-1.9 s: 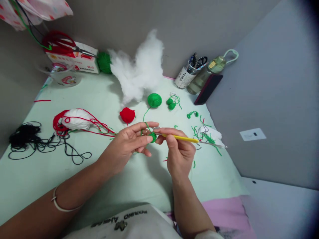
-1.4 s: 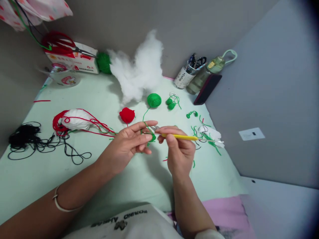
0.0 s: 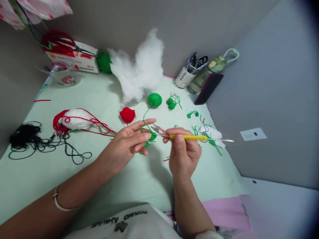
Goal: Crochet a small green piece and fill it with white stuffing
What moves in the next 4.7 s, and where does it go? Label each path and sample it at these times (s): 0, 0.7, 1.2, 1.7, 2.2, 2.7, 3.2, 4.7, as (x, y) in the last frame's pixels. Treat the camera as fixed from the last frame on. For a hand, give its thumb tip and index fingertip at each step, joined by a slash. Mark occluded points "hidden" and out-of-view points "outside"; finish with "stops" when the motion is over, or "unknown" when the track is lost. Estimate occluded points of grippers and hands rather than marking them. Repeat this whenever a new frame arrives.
yellow-handled crochet hook: (189, 137) (179, 139) (186, 132) (187, 133) (180, 152) (185, 139) (188, 134) outside
small green crochet piece: (152, 137) (153, 138) (151, 139) (151, 137) (150, 137) (153, 138) (150, 135) (238, 224)
loose green yarn strand: (145, 119) (145, 120) (145, 120) (145, 120) (145, 119) (145, 120) (145, 119) outside
left hand: (154, 133)/(156, 122) (155, 134)/(157, 122) (154, 136)/(159, 126) (154, 136)/(156, 126) (155, 137)/(154, 122) (157, 136)/(159, 124) (153, 133)/(157, 124) outside
right hand: (175, 135)/(166, 134) (167, 134)/(159, 133) (176, 130)/(167, 132) (175, 133)/(166, 134) (162, 143)/(154, 137) (170, 134)/(161, 133) (174, 131)/(165, 131) outside/(253, 227)

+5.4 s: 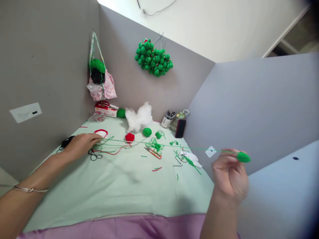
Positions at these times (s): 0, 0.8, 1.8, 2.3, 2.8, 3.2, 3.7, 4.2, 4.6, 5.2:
yellow-handled crochet hook: (173, 149) (163, 144) (153, 142) (152, 143) (166, 140) (166, 145) (181, 160) (142, 159) (147, 145) (157, 140)
small green crochet piece: (243, 157) (168, 164) hidden hidden (163, 154) hidden hidden hidden hidden (162, 158)
loose green yarn strand: (155, 144) (144, 175) (146, 151) (140, 147) (136, 139) (127, 144) (135, 169) (137, 166) (142, 153) (145, 149)
left hand: (103, 140)/(104, 142) (129, 167)/(132, 165) (146, 148)/(144, 151) (122, 131)/(121, 130) (111, 132)/(106, 133) (92, 125)/(87, 127) (107, 130)/(100, 132) unknown
right hand: (236, 153)/(249, 155) (159, 148)/(159, 151) (145, 145)/(147, 147) (147, 149)/(150, 152) (161, 139)/(164, 146) (161, 147)/(160, 151) (176, 163)/(177, 167) (139, 165)/(144, 165) (145, 149)/(146, 151) (156, 144)/(156, 147)

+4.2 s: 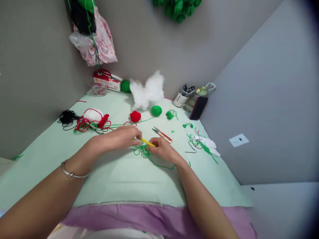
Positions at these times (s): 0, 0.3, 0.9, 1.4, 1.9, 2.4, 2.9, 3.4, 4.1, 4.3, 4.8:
yellow-handled crochet hook: (148, 143) (155, 127) (170, 122) (170, 124) (208, 130) (198, 144) (280, 170) (191, 153) (197, 155) (193, 155) (190, 170)
small green crochet piece: hidden hidden (174, 145) (176, 149) (207, 154) (198, 169) (258, 206) (179, 175) (180, 166) (174, 166) (170, 166)
loose green yarn strand: (142, 151) (148, 136) (152, 132) (144, 122) (143, 125) (164, 147) (175, 145) (137, 143) stops
right hand: (145, 150)/(151, 150) (152, 132)/(154, 134) (168, 127)/(168, 131) (169, 131)/(169, 135) (208, 131)/(206, 133) (198, 142)/(197, 146) (272, 173)/(283, 185) (190, 150)/(186, 153) (200, 152)/(195, 152) (198, 152)/(191, 152) (181, 165)/(178, 161)

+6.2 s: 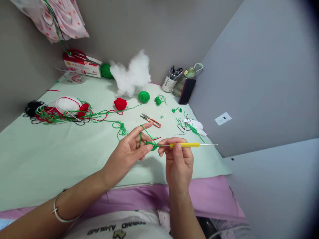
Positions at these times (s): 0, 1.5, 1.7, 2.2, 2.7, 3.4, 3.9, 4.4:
yellow-handled crochet hook: (185, 145) (183, 151) (186, 145) (189, 160) (181, 161) (182, 164) (183, 157) (184, 153)
left hand: (155, 144)/(153, 123) (159, 145)/(159, 131) (157, 144)/(158, 131) (156, 144)/(157, 132) (155, 142)/(158, 135) (156, 145)/(155, 129) (160, 145)/(159, 130) (159, 145)/(160, 134)
right hand: (177, 142)/(168, 143) (168, 144)/(161, 144) (177, 143)/(168, 144) (170, 150)/(163, 145) (166, 150)/(161, 145) (163, 153)/(156, 146) (164, 149)/(158, 144) (169, 145)/(162, 144)

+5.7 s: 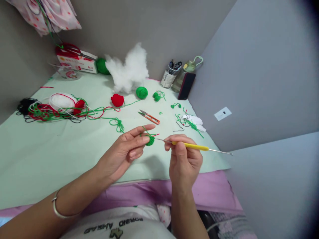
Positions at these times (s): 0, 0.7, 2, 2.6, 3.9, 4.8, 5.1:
yellow-handled crochet hook: (191, 146) (164, 169) (189, 143) (188, 147) (189, 144) (168, 173) (191, 151)
small green crochet piece: (150, 140) (150, 143) (153, 144) (154, 145) (151, 144) (148, 142) (150, 140)
loose green yarn strand: (117, 124) (118, 125) (118, 126) (118, 128) (117, 130) (117, 130) (114, 134)
left hand: (153, 138)/(155, 128) (155, 142)/(154, 127) (155, 141)/(157, 131) (156, 142)/(159, 133) (154, 144)/(155, 133) (151, 145)/(154, 128) (154, 138)/(157, 128)
right hand: (176, 141)/(167, 141) (156, 151)/(150, 144) (178, 142)/(168, 142) (175, 143)/(166, 143) (178, 142)/(167, 142) (156, 153)/(150, 145) (175, 145)/(166, 142)

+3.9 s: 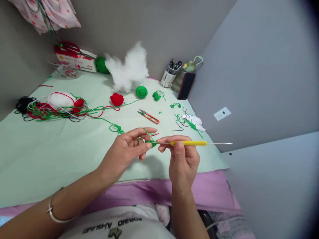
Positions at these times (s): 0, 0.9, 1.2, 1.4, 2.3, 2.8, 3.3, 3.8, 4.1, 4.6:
yellow-handled crochet hook: (189, 143) (168, 172) (191, 150) (186, 147) (161, 171) (189, 146) (185, 144) (184, 140) (188, 142) (191, 154)
loose green yarn strand: (116, 129) (117, 129) (113, 133) (114, 134) (115, 138) (116, 136) (117, 137) (115, 136) stops
right hand: (178, 141)/(167, 141) (155, 152)/(149, 144) (174, 144)/(166, 141) (172, 142)/(164, 141) (158, 149)/(154, 143) (173, 141)/(166, 139) (173, 138)/(167, 138) (175, 137)/(167, 138) (178, 140)/(169, 140) (173, 147)/(165, 142)

